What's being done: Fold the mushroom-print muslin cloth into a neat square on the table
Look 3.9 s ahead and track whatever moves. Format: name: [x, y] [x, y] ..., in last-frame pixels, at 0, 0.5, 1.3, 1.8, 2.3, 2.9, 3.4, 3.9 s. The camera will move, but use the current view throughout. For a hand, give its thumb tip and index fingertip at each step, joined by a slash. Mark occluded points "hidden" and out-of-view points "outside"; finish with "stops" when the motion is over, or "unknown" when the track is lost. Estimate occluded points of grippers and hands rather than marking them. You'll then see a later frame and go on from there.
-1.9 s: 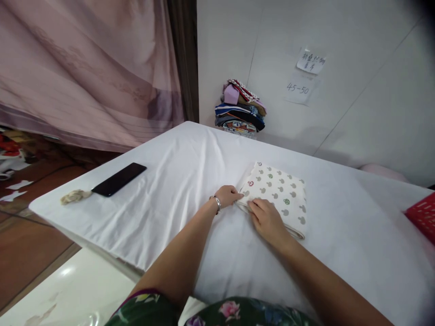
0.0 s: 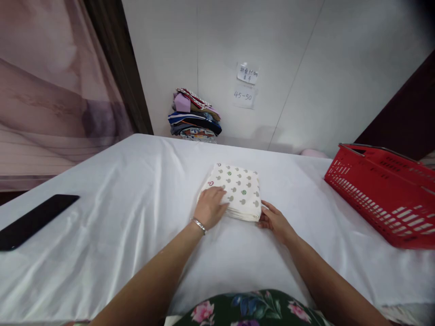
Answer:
left hand: [226, 203]/[227, 193] [248, 215]/[252, 205] [246, 219]/[254, 205] [243, 219]/[254, 206] [244, 219]/[252, 209] [252, 222]/[252, 209] [257, 225]/[253, 207] [259, 225]/[254, 208]
right hand: [262, 207]/[260, 201] [256, 214]/[260, 197] [261, 215]/[261, 200] [257, 179]/[258, 170] [259, 176]/[254, 173] [248, 177]/[250, 166] [236, 191]/[238, 180] [234, 195]/[237, 185]

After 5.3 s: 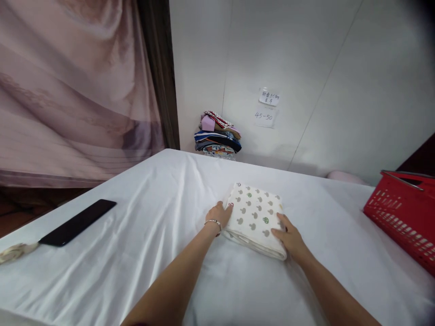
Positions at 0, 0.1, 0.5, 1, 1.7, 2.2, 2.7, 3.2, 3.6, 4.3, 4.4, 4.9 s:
folded mushroom-print muslin cloth: [255, 216] [260, 215] [262, 218] [263, 218] [261, 222] [260, 219] [261, 220] stops
left hand: [232, 205]/[223, 206] [237, 213]/[227, 209] [243, 223]/[231, 213] [253, 225]/[245, 207] [270, 255]/[260, 226] [272, 259]/[260, 226] [271, 258]/[259, 226] [271, 259]/[258, 226] [270, 260]/[259, 227] [270, 259]/[260, 227] [270, 260]/[260, 227] [242, 216]/[234, 206]
right hand: [275, 227]/[278, 214] [282, 224]/[283, 211] [284, 236]/[282, 223] [280, 245]/[276, 231] [254, 208]/[252, 198] [235, 200]/[237, 191] [234, 200]/[235, 191] [252, 200]/[254, 191] [263, 202]/[265, 193] [283, 217]/[288, 209] [286, 221]/[292, 214] [288, 221]/[293, 218]

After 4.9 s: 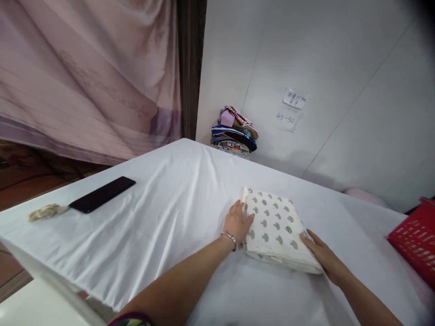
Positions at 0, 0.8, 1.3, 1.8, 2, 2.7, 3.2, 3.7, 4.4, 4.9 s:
folded mushroom-print muslin cloth: [275, 225] [271, 231] [270, 231] [269, 233] [270, 232] [270, 229] [277, 160] [253, 206] stops
left hand: [254, 217]/[247, 205] [248, 215]/[235, 203] [245, 216]/[234, 203] [244, 216]/[234, 204] [244, 216]/[234, 205] [247, 224]/[240, 213] [246, 169]/[250, 160] [237, 233]/[246, 226] [244, 228]/[246, 222] [244, 227]/[247, 222]
right hand: [302, 232]/[306, 230] [297, 244]/[294, 237] [269, 224]/[272, 207] [257, 201]/[257, 190] [253, 198]/[250, 188] [262, 191]/[256, 187] [298, 163]/[298, 153] [286, 235]/[277, 224] [289, 237]/[286, 227] [288, 236]/[281, 226]

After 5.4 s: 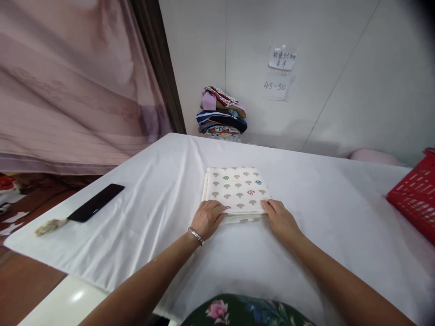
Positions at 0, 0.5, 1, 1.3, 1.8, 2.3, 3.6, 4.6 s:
left hand: [224, 213]/[228, 208] [227, 217]/[229, 210] [211, 202]/[211, 202] [213, 197]/[207, 200] [210, 192]/[206, 198] [207, 183]/[206, 188] [211, 175]/[207, 178] [209, 198]/[201, 197]
right hand: [273, 214]/[261, 205] [273, 214]/[260, 204] [272, 215]/[262, 206] [271, 213]/[259, 203] [272, 217]/[261, 208] [270, 222]/[257, 211] [269, 222]/[257, 210] [266, 223]/[258, 212]

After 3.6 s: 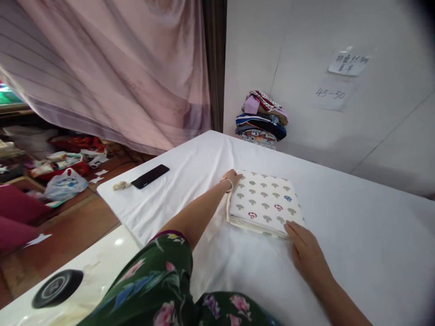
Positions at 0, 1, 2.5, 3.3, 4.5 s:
folded mushroom-print muslin cloth: [264, 201] [265, 203] [277, 206] [279, 206] [282, 206]
left hand: [241, 176]/[237, 177] [236, 197]/[229, 193] [239, 186]/[243, 184] [237, 186]/[244, 182] [254, 201]/[251, 190]
right hand: [297, 243]/[285, 225] [294, 243]/[286, 227] [261, 236]/[257, 228] [258, 238]/[253, 231] [256, 243]/[257, 248]

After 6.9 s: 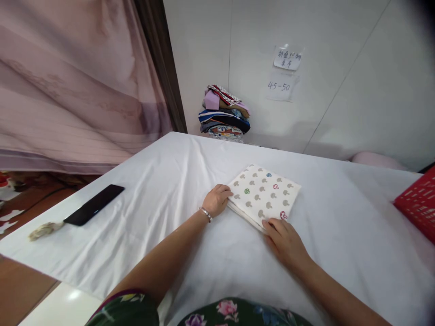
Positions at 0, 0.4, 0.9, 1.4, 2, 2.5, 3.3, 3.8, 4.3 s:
folded mushroom-print muslin cloth: [263, 196] [263, 196] [268, 201] [264, 202] [267, 203] [252, 197] [250, 197] stops
left hand: [225, 197]/[234, 196] [229, 209]/[243, 198] [258, 214]/[256, 204] [262, 218]/[259, 202] [245, 187]/[238, 182] [231, 182]/[225, 178] [230, 199]/[222, 192] stops
right hand: [271, 234]/[263, 224] [276, 233]/[263, 222] [294, 237]/[283, 229] [263, 185]/[268, 175] [280, 184]/[283, 177] [265, 184]/[268, 177] [224, 179]/[226, 171] [231, 180]/[233, 171] [247, 185]/[250, 175]

